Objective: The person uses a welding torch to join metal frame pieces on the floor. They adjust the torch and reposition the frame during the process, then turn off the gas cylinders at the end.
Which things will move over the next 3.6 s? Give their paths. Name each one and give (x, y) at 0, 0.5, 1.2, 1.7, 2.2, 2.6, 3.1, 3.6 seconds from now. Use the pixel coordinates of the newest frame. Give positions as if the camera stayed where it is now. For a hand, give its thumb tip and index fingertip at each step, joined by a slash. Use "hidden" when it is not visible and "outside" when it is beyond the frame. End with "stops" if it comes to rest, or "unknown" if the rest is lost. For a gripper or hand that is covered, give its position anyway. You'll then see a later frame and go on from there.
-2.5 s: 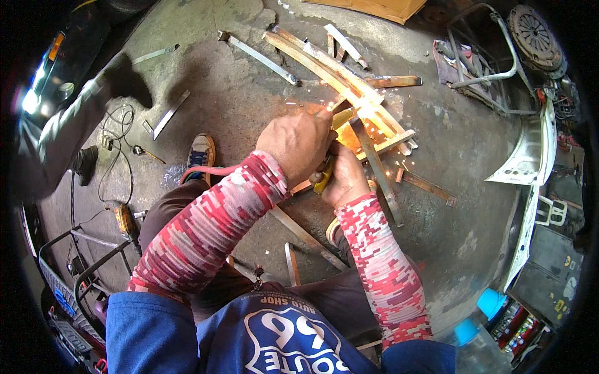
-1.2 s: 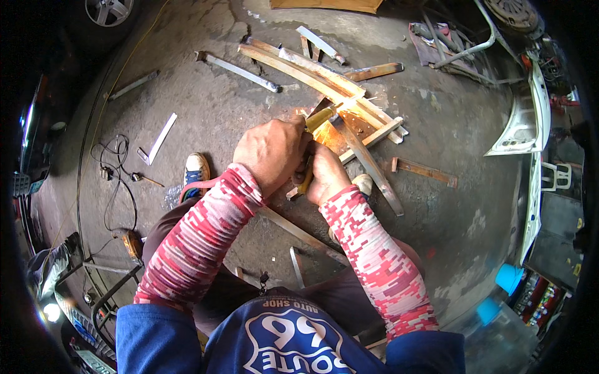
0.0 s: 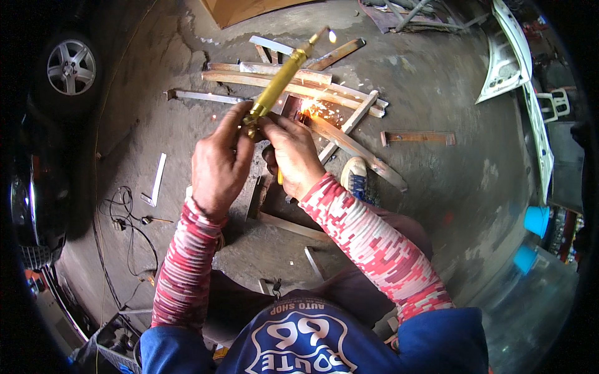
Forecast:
brass welding torch: (277, 86) (195, 84) (161, 74) (143, 117) (130, 140) (120, 153) (113, 181) (111, 170)
rusty U-shaped metal frame: (290, 110) (290, 110) (279, 148) (276, 155) (274, 161) (272, 158) (271, 157) (294, 125)
left hand: (244, 133)/(245, 108) (150, 158)/(157, 141) (133, 124)/(148, 115) (126, 162)/(141, 150) (119, 177)/(133, 161) (111, 181)/(123, 164) (108, 205)/(118, 188) (107, 203)/(116, 187)
right hand: (263, 118)/(252, 119) (209, 164)/(202, 152) (275, 213)/(275, 205) (312, 244)/(310, 238) (306, 256)/(303, 249) (300, 252)/(300, 249) (283, 271)/(285, 266) (285, 264)/(284, 258)

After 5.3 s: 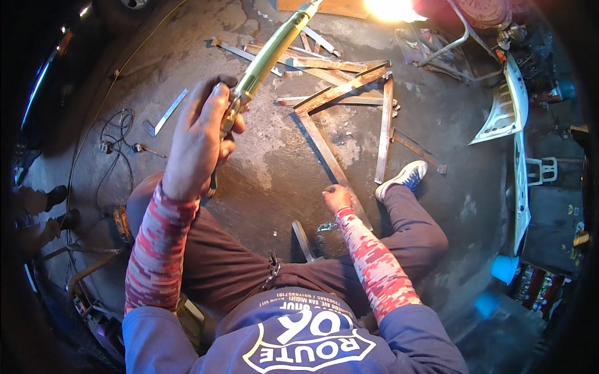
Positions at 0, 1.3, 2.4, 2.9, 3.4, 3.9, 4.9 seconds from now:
brass welding torch: (267, 59) (258, 62) (269, 70) (259, 59) (211, 57) (261, 65) (285, 99)
rusty U-shaped metal frame: (343, 89) (340, 89) (340, 69) stops
left hand: (218, 86)/(234, 84) (207, 85)/(217, 89) (208, 94)/(213, 108) (202, 84)/(209, 100) (180, 96)/(200, 85) (222, 100)/(240, 97) (247, 135)/(255, 136)
right hand: (321, 194)/(326, 193) (373, 175)/(380, 171) (303, 130)/(316, 131) (304, 129)/(312, 117) (334, 182)/(322, 172) (296, 130)/(293, 126) (271, 114)/(267, 129)

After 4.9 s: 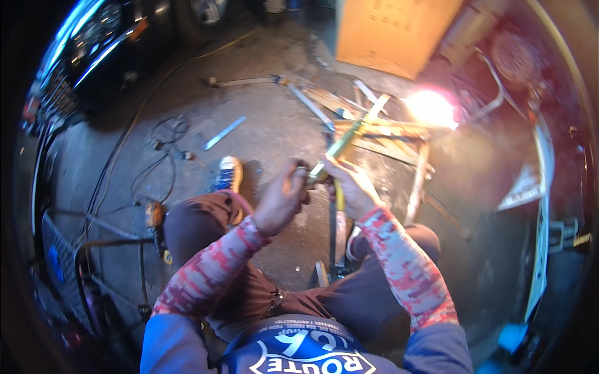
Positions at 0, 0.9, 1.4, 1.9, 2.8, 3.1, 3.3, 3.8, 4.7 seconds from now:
brass welding torch: (341, 146) (320, 125) (316, 136) (320, 147) (323, 145) stops
left hand: (304, 169)/(309, 172) (278, 155)/(292, 157) (274, 164)/(288, 172) (277, 171)/(291, 178) (282, 171)/(295, 177) (282, 170)/(294, 179) stops
right hand: (326, 157)/(320, 169) (301, 163)/(299, 157) (295, 188)/(290, 178) (296, 196)/(293, 193) (296, 189)/(289, 188) (297, 196)/(290, 188) (296, 194)/(291, 189) (297, 195)/(291, 190) (301, 197)/(291, 188)

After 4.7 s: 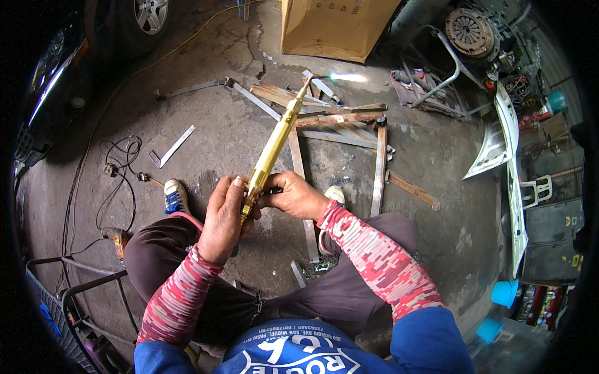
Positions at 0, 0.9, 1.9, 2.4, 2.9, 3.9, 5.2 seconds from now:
brass welding torch: (275, 143) (276, 145) (271, 150) (278, 156) stops
left hand: (238, 179)/(252, 189) (239, 179)/(253, 185) (267, 169)/(269, 177) (275, 175)/(273, 180) stops
right hand: (260, 203)/(249, 195) (259, 201)/(250, 195) (267, 164)/(273, 173) (275, 172)/(278, 178) (278, 175)/(280, 180) (274, 174)/(274, 180) (274, 174)/(275, 181)

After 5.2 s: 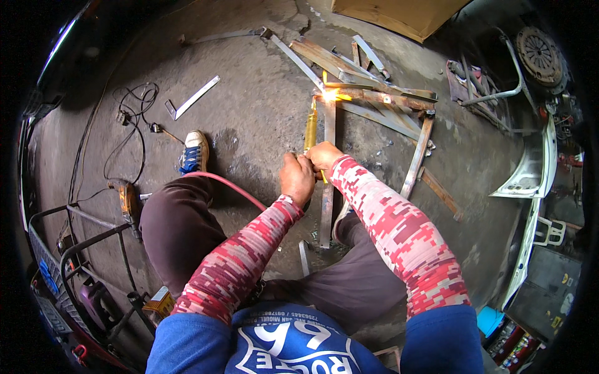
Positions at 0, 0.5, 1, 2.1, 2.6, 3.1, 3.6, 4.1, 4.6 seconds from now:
left hand: (301, 153)/(298, 160) (302, 153)/(299, 161) (301, 155)/(298, 163) (309, 164)/(306, 171) (302, 158)/(295, 157) (301, 158)/(297, 161) stops

